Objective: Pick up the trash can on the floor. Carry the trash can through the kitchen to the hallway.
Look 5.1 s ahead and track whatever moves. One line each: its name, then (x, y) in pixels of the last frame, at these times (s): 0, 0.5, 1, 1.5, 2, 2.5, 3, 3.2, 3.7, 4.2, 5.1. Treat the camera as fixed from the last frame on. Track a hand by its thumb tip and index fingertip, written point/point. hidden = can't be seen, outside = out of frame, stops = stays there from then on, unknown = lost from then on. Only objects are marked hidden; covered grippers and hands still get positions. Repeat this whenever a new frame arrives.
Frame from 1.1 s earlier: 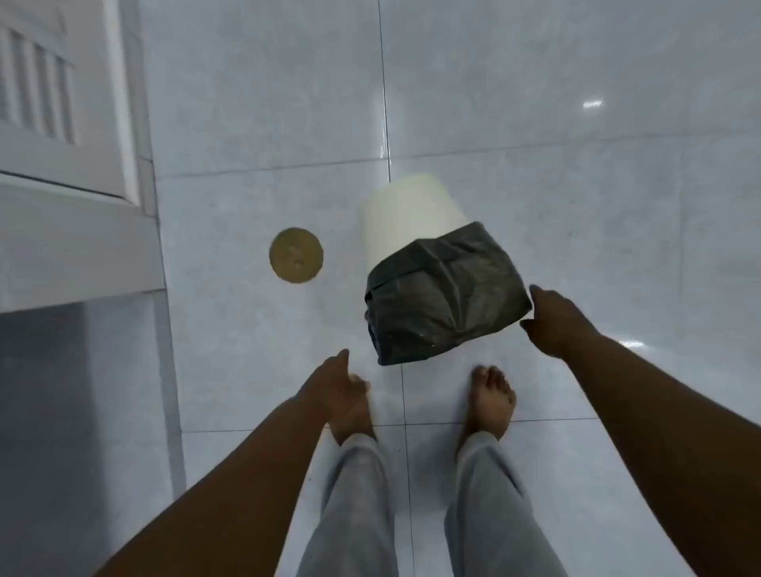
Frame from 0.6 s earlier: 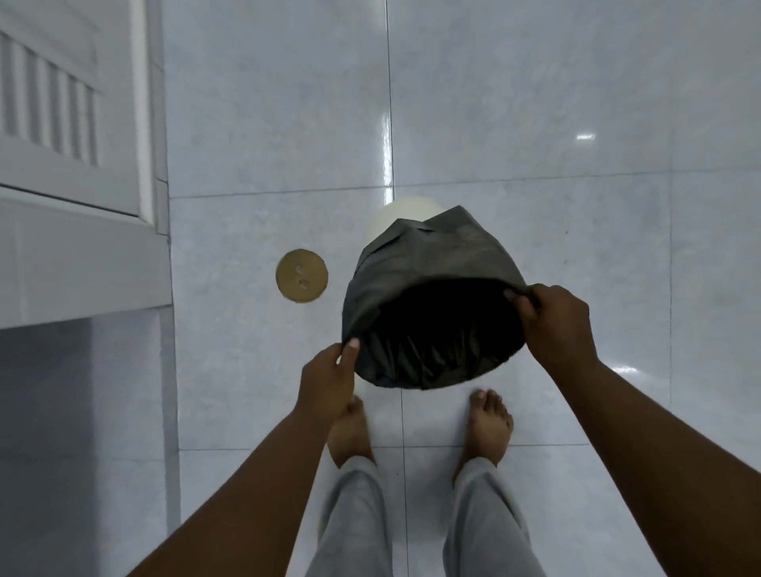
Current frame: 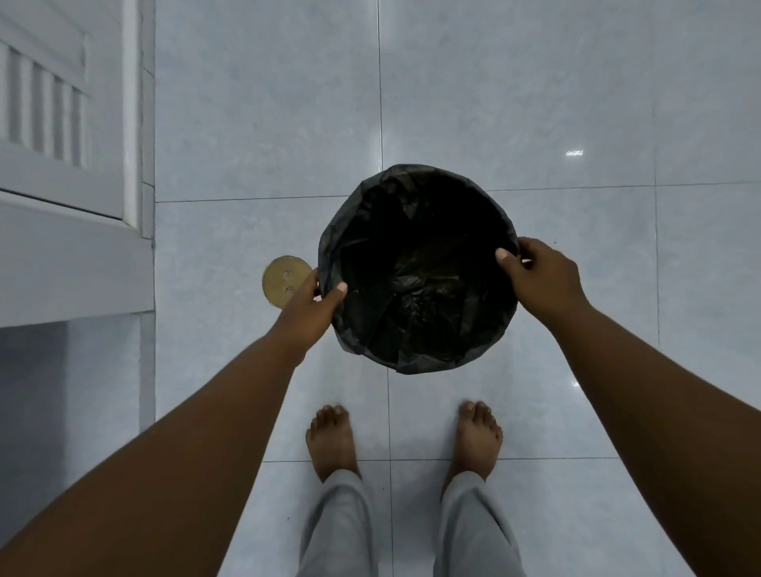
white trash can with black liner: (419, 271) (427, 247) hidden hidden hidden hidden hidden hidden hidden hidden hidden
left hand: (347, 280)/(339, 265) (339, 247)/(334, 216) unknown
right hand: (500, 251)/(506, 244) (528, 261)/(531, 224) unknown

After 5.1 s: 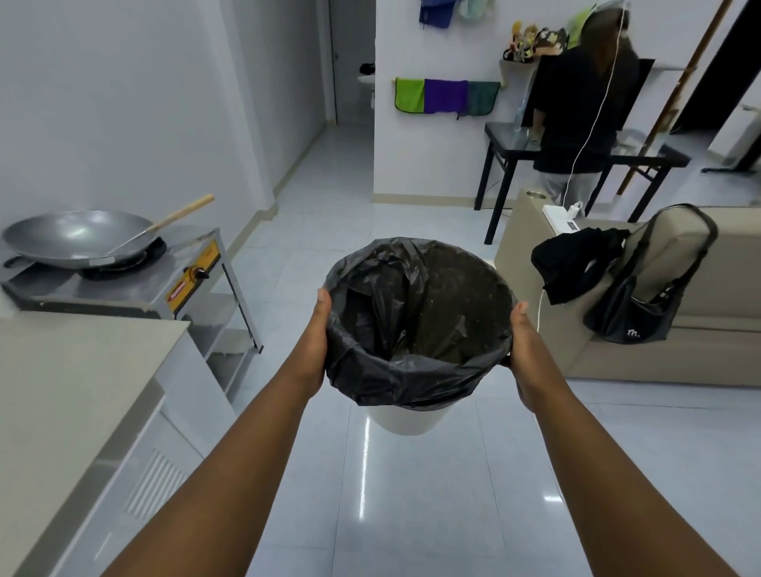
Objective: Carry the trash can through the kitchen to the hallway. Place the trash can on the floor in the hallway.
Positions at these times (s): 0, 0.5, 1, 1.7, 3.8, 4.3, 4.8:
white trash can with black liner: (417, 334) (422, 238) (414, 194) (386, 149) (273, 231) (278, 264) (280, 269)
left hand: (325, 289)/(359, 293) (369, 195)/(382, 209) (375, 156)/(384, 172) (354, 124)/(365, 132) (257, 225)/(261, 237) (262, 263)/(267, 274) (270, 275)/(282, 289)
right hand: (520, 299)/(493, 296) (486, 205)/(470, 213) (462, 168)/(453, 175) (418, 126)/(413, 136) (276, 214)/(276, 224) (280, 245)/(282, 254) (285, 247)/(287, 255)

